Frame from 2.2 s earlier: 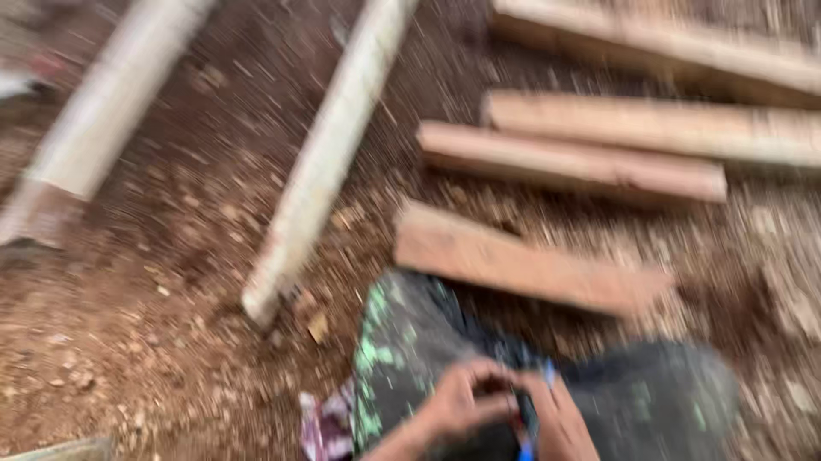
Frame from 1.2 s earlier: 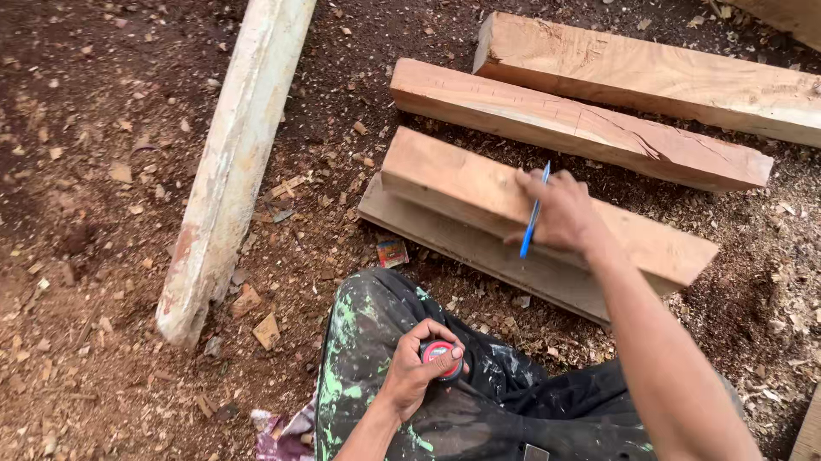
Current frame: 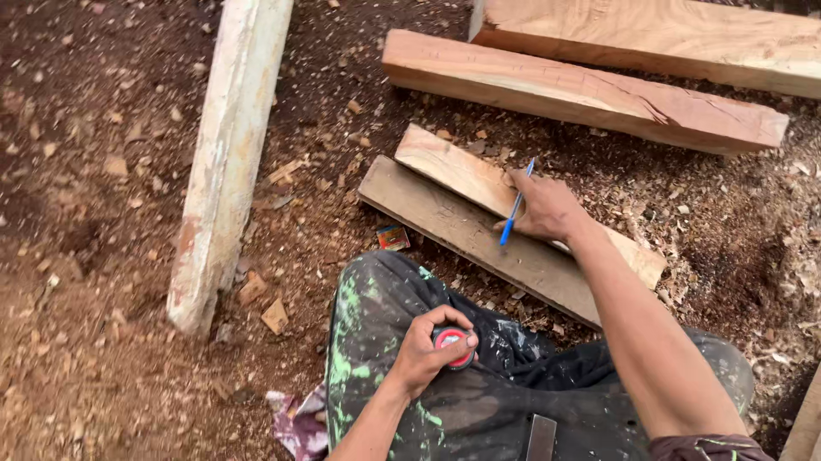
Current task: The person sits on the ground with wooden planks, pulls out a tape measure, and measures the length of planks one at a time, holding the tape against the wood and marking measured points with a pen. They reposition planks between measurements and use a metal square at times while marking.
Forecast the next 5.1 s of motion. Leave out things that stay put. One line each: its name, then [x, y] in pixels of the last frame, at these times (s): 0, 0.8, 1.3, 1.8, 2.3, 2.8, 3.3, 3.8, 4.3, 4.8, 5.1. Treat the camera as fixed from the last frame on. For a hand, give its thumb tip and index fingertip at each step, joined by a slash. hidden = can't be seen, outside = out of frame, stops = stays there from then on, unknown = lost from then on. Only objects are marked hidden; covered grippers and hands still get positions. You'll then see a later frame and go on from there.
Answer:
red and black tape measure: [453, 347] [456, 335] [456, 341] [458, 333] [455, 339] [456, 341] [463, 329] hidden hidden hidden [460, 303]
blue pen: [517, 205] [489, 276] [491, 256] [487, 270] [483, 263] [534, 202] [570, 191] [539, 190] [531, 176] [540, 181] [541, 183]
short pale plank with angled end: [529, 207] [524, 253] stops
grey-brown plank: [488, 243] [488, 243] [516, 331] [515, 360] [527, 364] [533, 293] [559, 258] [569, 216] [564, 188] [565, 229] [564, 234]
left hand: [474, 341]/[469, 331] [475, 328]/[468, 319] [480, 343]/[466, 326] [480, 334]/[466, 319] [477, 340]/[462, 323] [478, 338]/[468, 326] [485, 333]/[476, 320] [469, 292]/[472, 285] unknown
right hand: [495, 230]/[510, 182] [496, 268]/[481, 229] [494, 259]/[483, 216] [490, 271]/[484, 228] [490, 257]/[481, 226] [513, 224]/[538, 167] [549, 190]/[596, 167] [510, 192]/[557, 184] [504, 183]/[555, 168] [507, 189]/[556, 177] [510, 191]/[560, 176]

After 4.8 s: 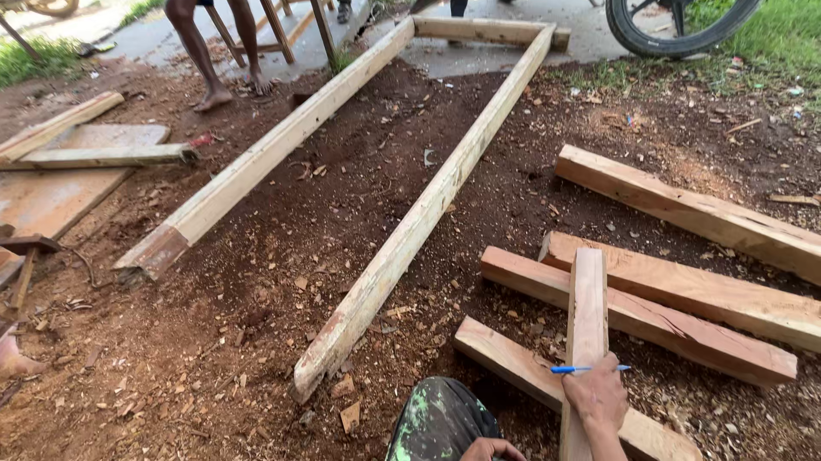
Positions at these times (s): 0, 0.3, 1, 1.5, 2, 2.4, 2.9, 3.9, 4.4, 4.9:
blue pen: [589, 369] [590, 371] [663, 388] outside outside outside outside outside outside outside
short pale plank with angled end: [564, 391] [564, 391] [564, 391] [563, 388] [558, 394] [589, 418] [559, 403] [562, 413] [557, 414] [569, 408]
grey-brown plank: [588, 359] [589, 363] [640, 399] outside outside outside outside outside outside outside
right hand: [560, 367]/[604, 370] [562, 369]/[607, 370] [629, 384]/[651, 383] outside outside outside outside outside outside outside

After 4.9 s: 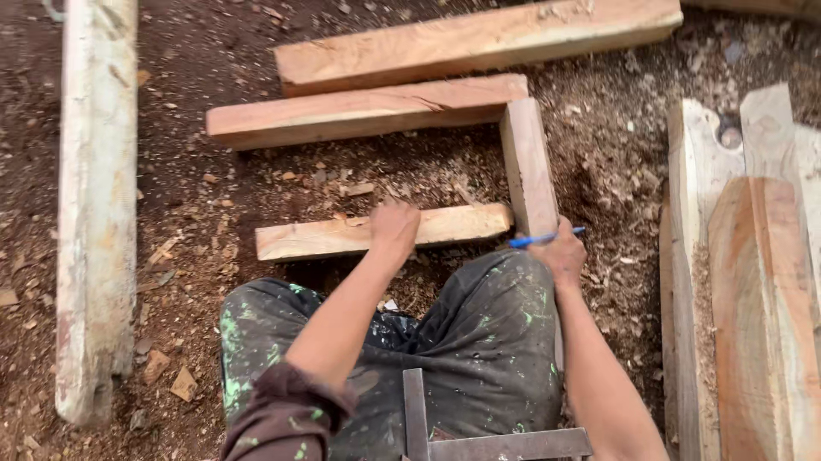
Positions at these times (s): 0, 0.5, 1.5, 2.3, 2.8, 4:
red and black tape measure: hidden [435, 333] [463, 380] [523, 395] [493, 312] [470, 307]
blue pen: [545, 237] [434, 374] [464, 396] [530, 373] [488, 277] [469, 275]
short pale plank with angled end: [384, 232] [380, 231] [380, 231] [377, 233] [389, 252] [386, 251]
left hand: [409, 234]/[401, 218] [431, 308]/[444, 303] [409, 311]/[414, 327] [400, 261]/[395, 210] [409, 276]/[410, 225] [396, 274]/[394, 235]
right hand: [514, 234]/[558, 213] [422, 373]/[436, 317] [444, 382]/[468, 359] [522, 358]/[519, 368] [496, 290]/[502, 295] [474, 284]/[473, 287]

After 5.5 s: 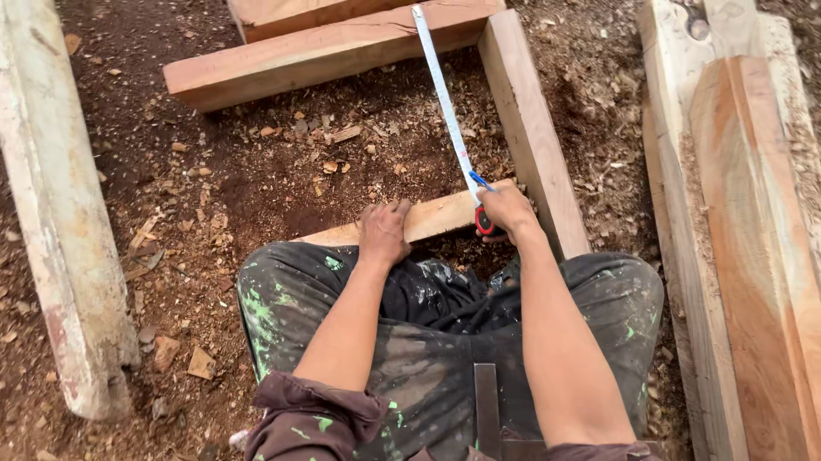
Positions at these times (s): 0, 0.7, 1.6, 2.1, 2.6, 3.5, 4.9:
red and black tape measure: [484, 220] [487, 227] [498, 253] [494, 251] [586, 262] [586, 281] [578, 261]
blue pen: [482, 182] [488, 188] [494, 217] [490, 221] [628, 258] [623, 265] [617, 261]
short pale plank with angled end: [391, 224] [395, 224] [396, 222] [399, 224] [409, 217] stops
reddish cracked plank: [333, 54] [333, 54] [333, 54] [333, 54] [341, 52] [309, 114] [309, 78]
left hand: [401, 238]/[408, 204] [400, 242]/[404, 199] [405, 246]/[401, 201] [405, 246]/[400, 207] [371, 67]/[343, 9] [308, 141]/[283, 98] [314, 94]/[307, 50]
right hand: [483, 197]/[479, 206] [489, 208]/[482, 214] [496, 231]/[492, 235] [491, 227]/[493, 225] [588, 227]/[578, 235] [594, 249]/[586, 260] [584, 228]/[574, 236]

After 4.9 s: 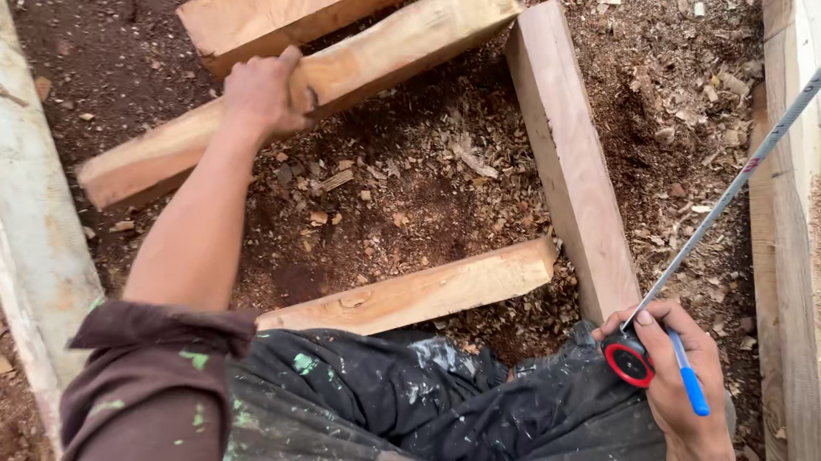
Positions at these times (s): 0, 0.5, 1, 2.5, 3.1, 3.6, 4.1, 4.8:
red and black tape measure: [629, 360] [633, 373] [640, 344] [608, 246] [541, 288] [543, 298] [542, 319] [537, 319]
blue pen: [686, 373] [697, 394] [704, 358] [630, 213] [533, 246] [532, 259] [527, 279] [527, 278]
short pale plank with angled end: [400, 297] [400, 297] [400, 297] [400, 297] [398, 287] [395, 286] [395, 276] [401, 274]
grey-brown plank: [573, 173] [573, 173] [573, 173] [569, 176] [583, 205] stops
reddish cracked plank: [301, 96] [303, 86] [314, 74] [306, 102] stops
left hand: [305, 118]/[292, 67] [321, 108]/[308, 51] [349, 111]/[326, 53] [596, 268]/[568, 273] [444, 291]/[425, 238] [443, 286]/[423, 238] [444, 279]/[428, 229] [447, 281]/[427, 225]
right hand: [642, 315]/[626, 321] [645, 330]/[627, 337] [659, 305]/[645, 310] [623, 214]/[624, 214] [545, 267]/[541, 268] [544, 274]/[545, 274] [544, 291]/[547, 284] [541, 293]/[540, 288]

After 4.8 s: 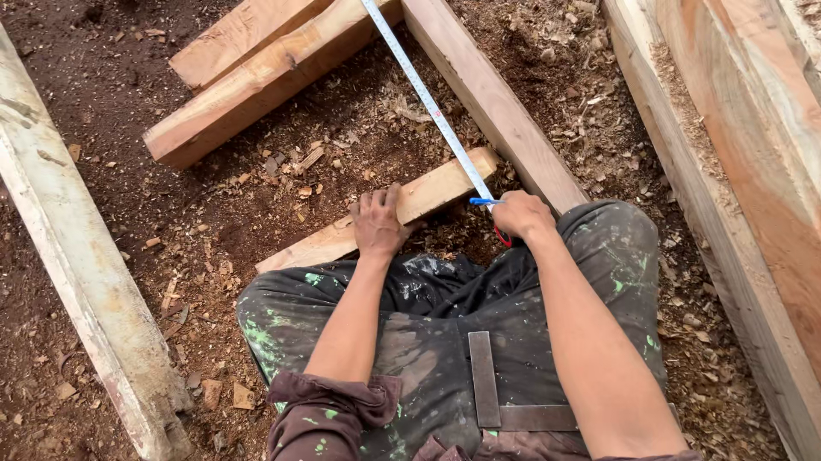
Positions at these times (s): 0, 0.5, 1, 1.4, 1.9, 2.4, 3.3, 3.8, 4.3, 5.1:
red and black tape measure: [503, 233] [502, 233] [512, 238] [512, 239] [520, 238] [535, 232] [538, 229] [534, 232] stops
blue pen: [485, 201] [485, 202] [497, 207] [497, 209] [505, 209] [525, 201] [526, 198] [521, 202] stops
left hand: [425, 227]/[395, 183] [421, 232]/[395, 190] [431, 238]/[403, 197] [426, 242]/[403, 198] [427, 236]/[409, 197] [434, 234]/[415, 191] stops
right hand: [498, 208]/[499, 209] [502, 209]/[500, 209] [512, 214]/[509, 218] [511, 213]/[510, 218] [512, 213]/[513, 214] [525, 209]/[528, 210] [530, 204]/[535, 207] [524, 206]/[530, 208] stops

